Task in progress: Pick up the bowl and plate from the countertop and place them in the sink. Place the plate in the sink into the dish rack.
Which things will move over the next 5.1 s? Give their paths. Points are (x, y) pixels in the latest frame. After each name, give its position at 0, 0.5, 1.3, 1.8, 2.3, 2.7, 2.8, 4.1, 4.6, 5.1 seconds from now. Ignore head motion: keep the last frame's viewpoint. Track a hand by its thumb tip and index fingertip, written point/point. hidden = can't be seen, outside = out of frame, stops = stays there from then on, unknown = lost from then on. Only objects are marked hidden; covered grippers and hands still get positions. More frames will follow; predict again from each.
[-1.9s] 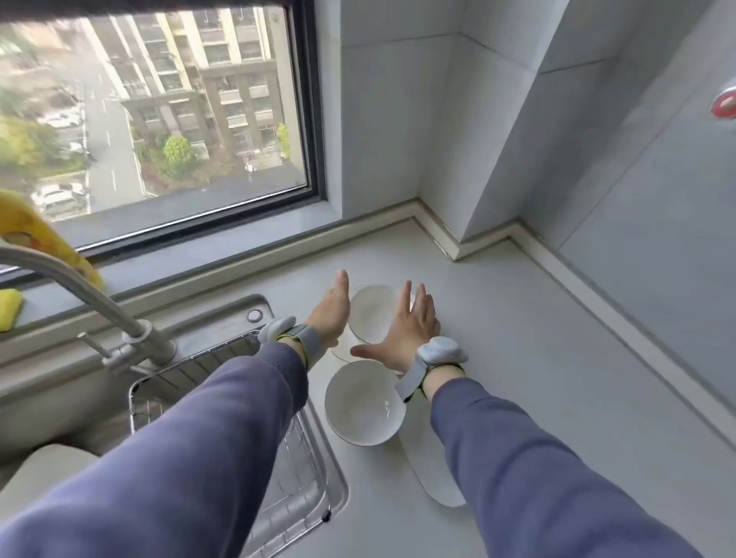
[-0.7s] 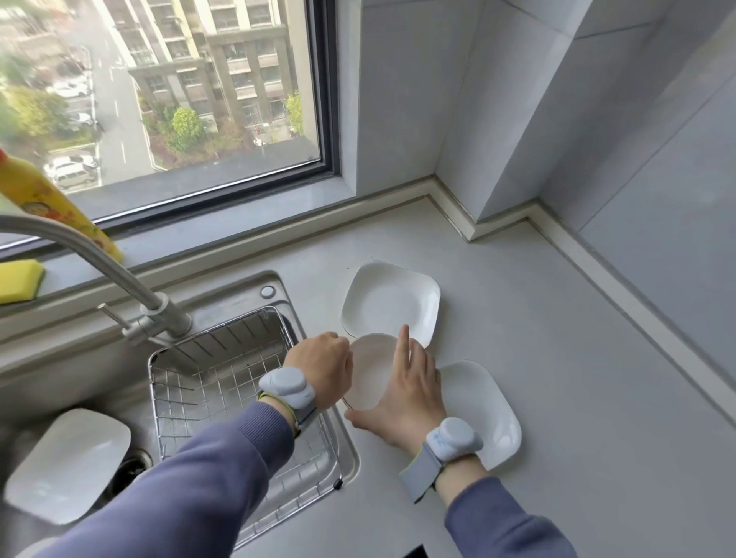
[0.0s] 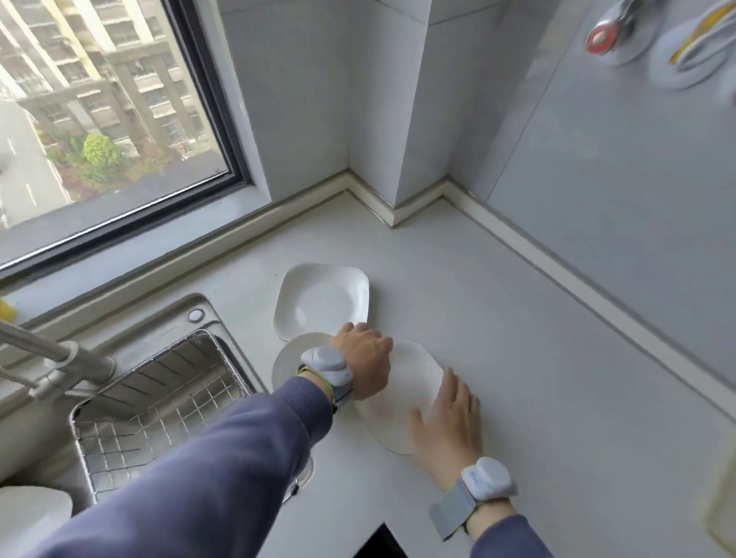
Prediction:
white square plate: (399, 397) (418, 396) (156, 475) (161, 494) (174, 502) (187, 496) (187, 496) (187, 496) (188, 508) (184, 521)
white square plate: hidden hidden (169, 548) (169, 548) (169, 548) (169, 548) (167, 546) (196, 394) (228, 462) (210, 479)
left hand: (384, 348)/(380, 352) (405, 345)/(397, 346) (115, 414)/(153, 418) (35, 486)/(103, 472) outside/(32, 541) outside outside (102, 507)/(97, 450) (179, 506)/(160, 447) (174, 506)/(164, 455)
right hand: (414, 402)/(453, 365) (436, 424)/(455, 415) (198, 431)/(201, 418) (172, 464)/(177, 456) (167, 499)/(191, 497) (121, 540)/(137, 499) outside/(113, 528) (152, 412)/(165, 405) (204, 449)/(214, 445) (155, 485)/(182, 479)

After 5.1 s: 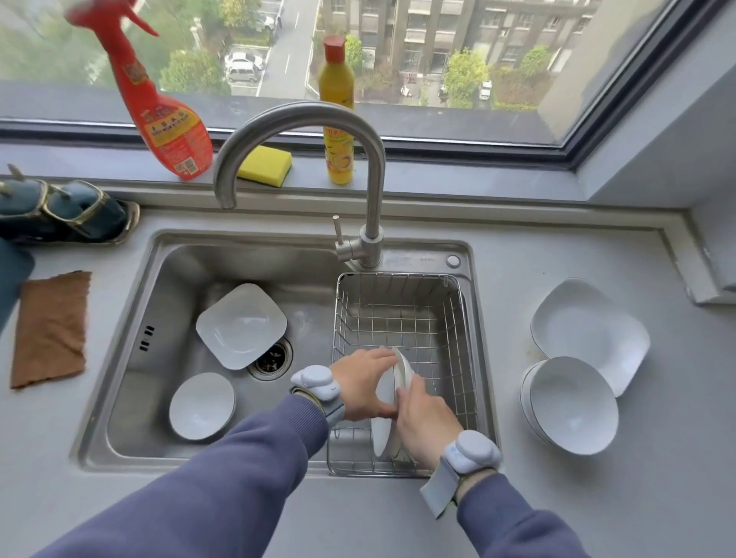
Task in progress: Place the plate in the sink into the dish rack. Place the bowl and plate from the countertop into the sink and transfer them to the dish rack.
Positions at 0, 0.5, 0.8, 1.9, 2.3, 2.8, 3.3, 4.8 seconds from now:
round white bowl: (202, 406) (202, 406) (202, 406) (288, 332) (548, 348) (593, 401) stops
white square plate: (383, 416) (386, 391) (386, 391) (386, 391) (386, 391) (386, 391) hidden (386, 415)
white square plate: (401, 397) (387, 389) (411, 388) (411, 388) (411, 388) (411, 388) hidden (407, 410)
white square plate: (590, 331) (590, 331) (590, 331) (590, 331) (590, 331) (590, 331) (590, 331) (437, 394)
left hand: (402, 409)/(397, 358) (344, 370)/(339, 330) (214, 402)/(214, 368) (260, 365)/(285, 284) (525, 395)/(558, 276) (582, 453)/(607, 345) (604, 332)/(562, 294) (414, 413)/(415, 364)
right hand: (403, 384)/(409, 390) (368, 368)/(377, 341) (237, 396)/(248, 393) (320, 336)/(323, 349) (589, 356)/(583, 368) (635, 413)/(625, 416) (664, 378)/(643, 405) (466, 377)/(453, 351)

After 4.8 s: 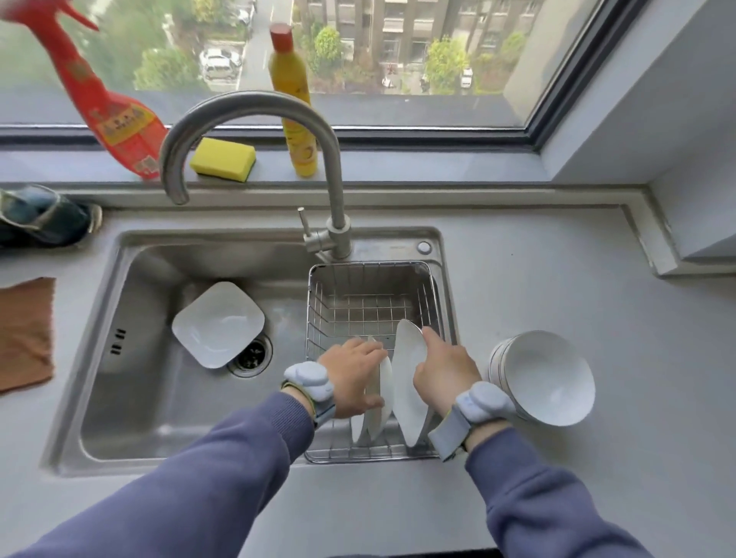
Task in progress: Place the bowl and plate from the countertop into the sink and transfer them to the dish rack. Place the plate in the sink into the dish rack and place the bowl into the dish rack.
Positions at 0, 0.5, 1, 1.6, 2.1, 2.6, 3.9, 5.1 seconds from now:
white square plate: (360, 405) (357, 405) (357, 411) (365, 382) stops
white square plate: (381, 398) (374, 395) (378, 401) (383, 380) stops
white square plate: (411, 381) (395, 382) (399, 385) (415, 348) (415, 348) (415, 348) (405, 391) (404, 395)
white square plate: (219, 324) (219, 324) (219, 324) (219, 324) (219, 324) (225, 324) (444, 362) (430, 399)
left hand: (385, 400)/(386, 353) (384, 398)/(384, 347) (385, 398)/(385, 345) (294, 332)/(287, 316) (201, 323)/(187, 329) (184, 302)/(181, 315) (416, 391)/(409, 334) (428, 374)/(417, 336)
right hand: (432, 362)/(421, 338) (390, 355)/(405, 364) (392, 359)/(408, 373) (333, 336)/(337, 314) (251, 338)/(258, 341) (249, 325)/(265, 320) (473, 349)/(473, 323) (432, 356)/(439, 353)

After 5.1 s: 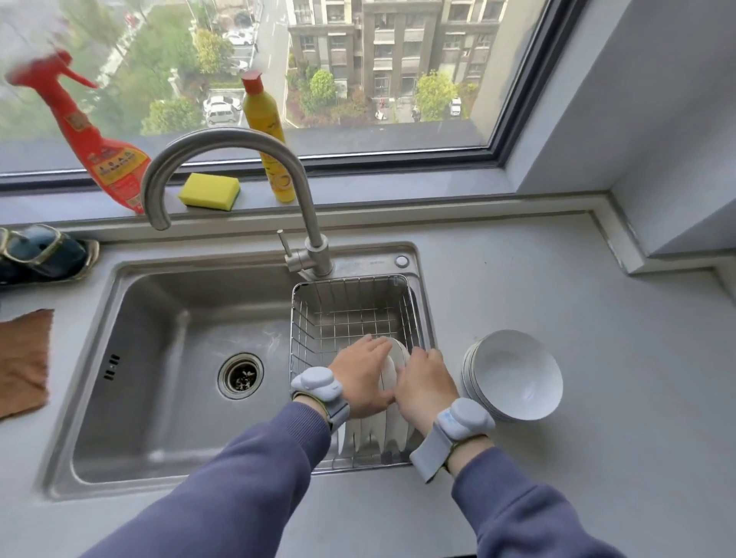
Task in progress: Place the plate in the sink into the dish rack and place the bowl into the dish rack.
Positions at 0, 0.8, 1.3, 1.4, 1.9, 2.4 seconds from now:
round white bowl: (516, 375) (515, 375) (417, 301) (369, 293) (333, 307) (331, 313)
white square plate: (381, 403) (380, 383) stops
white square plate: (403, 403) (400, 379) stops
left hand: (400, 378)/(391, 344) (479, 351)/(464, 367) (377, 303)/(373, 324) (335, 302)/(334, 320) (321, 330)/(323, 335) (327, 321)/(329, 328)
right hand: (402, 361)/(411, 358) (515, 412)/(503, 413) (441, 330)/(428, 335) (397, 316)/(385, 322) (362, 313)/(357, 321) (360, 318)/(357, 326)

